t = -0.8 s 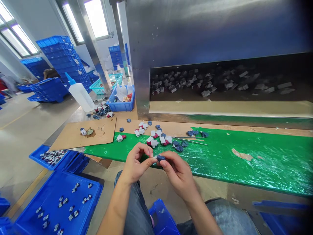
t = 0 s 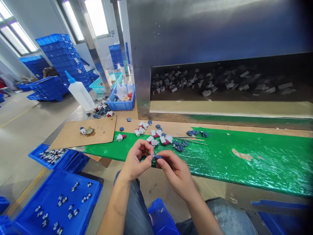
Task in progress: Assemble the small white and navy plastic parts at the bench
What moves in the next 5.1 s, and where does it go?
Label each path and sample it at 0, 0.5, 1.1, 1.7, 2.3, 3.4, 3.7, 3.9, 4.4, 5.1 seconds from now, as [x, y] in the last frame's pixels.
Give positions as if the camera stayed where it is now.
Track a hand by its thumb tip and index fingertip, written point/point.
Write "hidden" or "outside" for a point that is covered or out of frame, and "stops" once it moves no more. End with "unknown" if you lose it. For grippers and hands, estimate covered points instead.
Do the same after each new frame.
small navy plastic part: [157, 157] [155, 160] [154, 154] [159, 152] [160, 153] [158, 153] [158, 156] [159, 157] [160, 152] [160, 149]
left hand: [154, 156]/[149, 150] [153, 159]/[149, 154] [151, 153]/[147, 148] [153, 153]/[152, 146] [154, 153]/[152, 148] [153, 154]/[150, 150] [153, 156]/[148, 152] [154, 156]/[149, 153] [156, 155]/[154, 150] [157, 156]/[161, 145]
right hand: [158, 159]/[154, 159] [157, 154]/[157, 164] [157, 151]/[154, 155] [159, 154]/[157, 149] [159, 153]/[158, 151] [159, 154]/[155, 150] [159, 156]/[154, 153] [159, 157]/[155, 154] [161, 152]/[156, 146] [162, 151]/[163, 148]

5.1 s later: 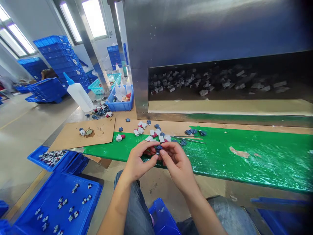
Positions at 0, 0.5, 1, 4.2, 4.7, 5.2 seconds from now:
small navy plastic part: [158, 148] hidden hidden hidden [180, 108] [174, 110]
left hand: [156, 155]/[160, 145] [158, 154]/[161, 145] [157, 152]/[162, 144] [169, 109]/[178, 113] [170, 108]/[175, 99] [171, 111]/[177, 106]
right hand: [161, 150]/[161, 147] [159, 152]/[157, 148] [158, 152]/[153, 148] unknown

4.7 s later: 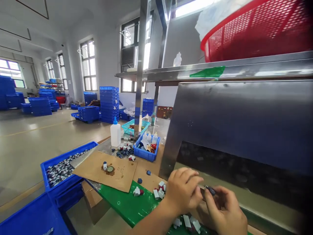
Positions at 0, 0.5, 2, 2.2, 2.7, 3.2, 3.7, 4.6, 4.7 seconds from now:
small navy plastic part: [211, 191] [203, 189] [207, 189] [207, 190] [204, 189] [204, 191] [204, 190] [215, 191] [218, 190]
left hand: [200, 187]/[205, 179] [200, 189]/[207, 187] [201, 191]/[205, 188] [201, 192]/[206, 190] [199, 190]/[201, 190] [200, 192]/[202, 193] [199, 186]/[197, 186] outside/[198, 219] outside/[199, 225]
right hand: [206, 191]/[213, 191] [207, 189]/[202, 185] [210, 190]/[201, 180] [210, 190]/[201, 181] [207, 191]/[200, 182] [208, 190]/[199, 184] [205, 193]/[199, 184] [215, 188]/[213, 186] [213, 189]/[212, 186]

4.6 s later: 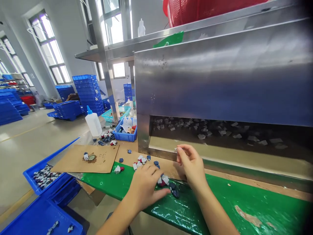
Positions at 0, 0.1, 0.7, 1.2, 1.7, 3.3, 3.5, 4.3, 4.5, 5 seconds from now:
small navy plastic part: [177, 149] [179, 148] [169, 155] [161, 157] [159, 160] [161, 156] stops
white and red plastic part: hidden hidden [150, 157] [149, 161] [150, 161] [108, 135] hidden hidden hidden hidden
white and red plastic part: hidden hidden hidden hidden hidden [138, 165] [138, 165] [138, 165] [141, 163] [138, 158]
left hand: [168, 186]/[165, 173] [165, 190]/[166, 178] [150, 160]/[149, 154] [153, 164]/[150, 159] [153, 164]/[152, 158] [111, 137]/[109, 135] [113, 137]/[111, 134] [144, 167]/[143, 154] [145, 164]/[146, 157] [140, 160]/[144, 153]
right hand: [176, 147]/[176, 146] [174, 148]/[176, 146] [168, 157]/[164, 153] [161, 159]/[159, 155] [160, 161]/[156, 157] [162, 158]/[159, 154] stops

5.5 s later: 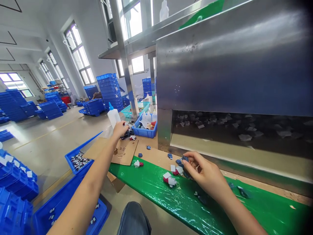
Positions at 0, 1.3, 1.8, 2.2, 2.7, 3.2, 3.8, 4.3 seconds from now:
small navy plastic part: [185, 159] [187, 159] [173, 167] [174, 169] [172, 172] [172, 172] stops
white and red plastic part: [167, 177] [167, 167] [163, 168] [164, 169] [165, 170] [162, 171] stops
left hand: [129, 125]/[127, 123] [171, 171]/[173, 163] [167, 177]/[169, 162] [167, 176]/[169, 162] [167, 177]/[172, 165] [166, 176]/[167, 168] [168, 178]/[167, 174] [169, 179]/[167, 172]
right hand: [183, 161]/[183, 159] [187, 161]/[185, 156] [175, 169]/[171, 165] [174, 172]/[171, 169] [174, 174]/[169, 171] [173, 175]/[170, 173] [170, 176]/[168, 177] [169, 171]/[168, 171]

